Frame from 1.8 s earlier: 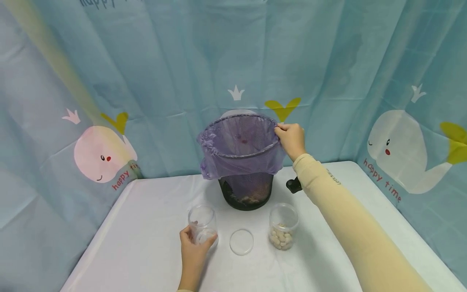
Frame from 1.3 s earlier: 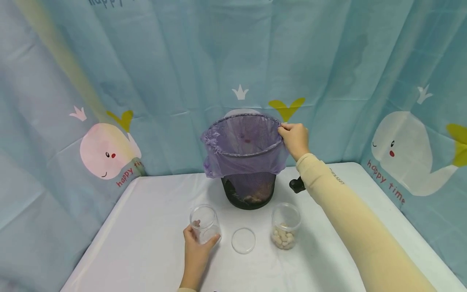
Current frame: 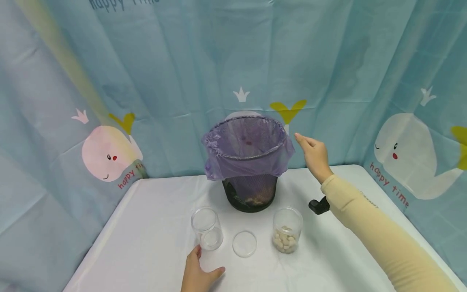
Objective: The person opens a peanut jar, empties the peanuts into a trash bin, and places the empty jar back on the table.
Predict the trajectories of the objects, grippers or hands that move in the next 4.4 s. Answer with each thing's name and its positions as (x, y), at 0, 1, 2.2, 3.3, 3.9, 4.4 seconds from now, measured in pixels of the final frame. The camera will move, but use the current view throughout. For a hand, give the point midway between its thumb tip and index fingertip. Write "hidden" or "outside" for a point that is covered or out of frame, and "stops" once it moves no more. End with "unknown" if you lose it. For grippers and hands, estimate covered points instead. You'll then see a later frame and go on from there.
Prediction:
left hand: (206, 261) (236, 259) (271, 240) (281, 234) stops
right hand: (291, 137) (309, 190) (294, 215) (283, 218) (283, 218) (281, 214)

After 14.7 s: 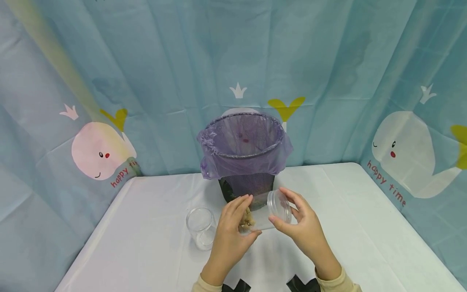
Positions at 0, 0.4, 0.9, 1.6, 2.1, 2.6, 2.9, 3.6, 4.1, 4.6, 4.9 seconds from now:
right hand: (270, 204) (271, 201) (270, 203) (271, 204) (273, 202) (273, 202) (274, 202) (274, 202) (274, 203) (278, 202) (281, 202)

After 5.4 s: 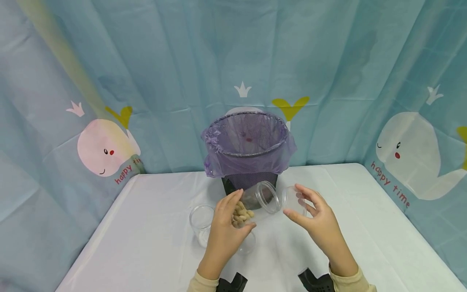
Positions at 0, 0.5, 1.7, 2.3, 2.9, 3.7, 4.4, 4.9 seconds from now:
clear plastic peanut jar: (253, 204) (252, 202) (255, 204) (256, 204) (257, 204) (259, 205) (259, 205) (253, 194)
clear round jar lid: (293, 202) (292, 213) (285, 230) (285, 233) (284, 236) stops
left hand: (245, 210) (243, 208) (245, 210) (246, 211) (247, 211) (248, 212) (249, 211) (242, 201)
right hand: (286, 199) (282, 210) (275, 230) (276, 234) stops

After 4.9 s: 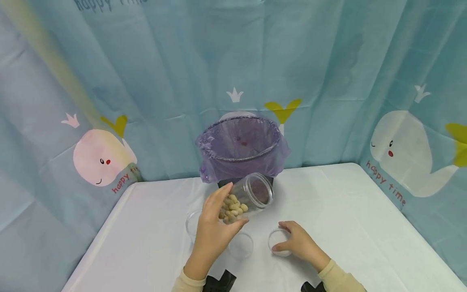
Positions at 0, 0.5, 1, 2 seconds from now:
clear plastic peanut jar: (246, 198) (237, 180) (229, 163) (216, 130)
left hand: (236, 205) (224, 188) (216, 169) (202, 132)
right hand: (272, 239) (279, 224) (286, 188) (280, 128)

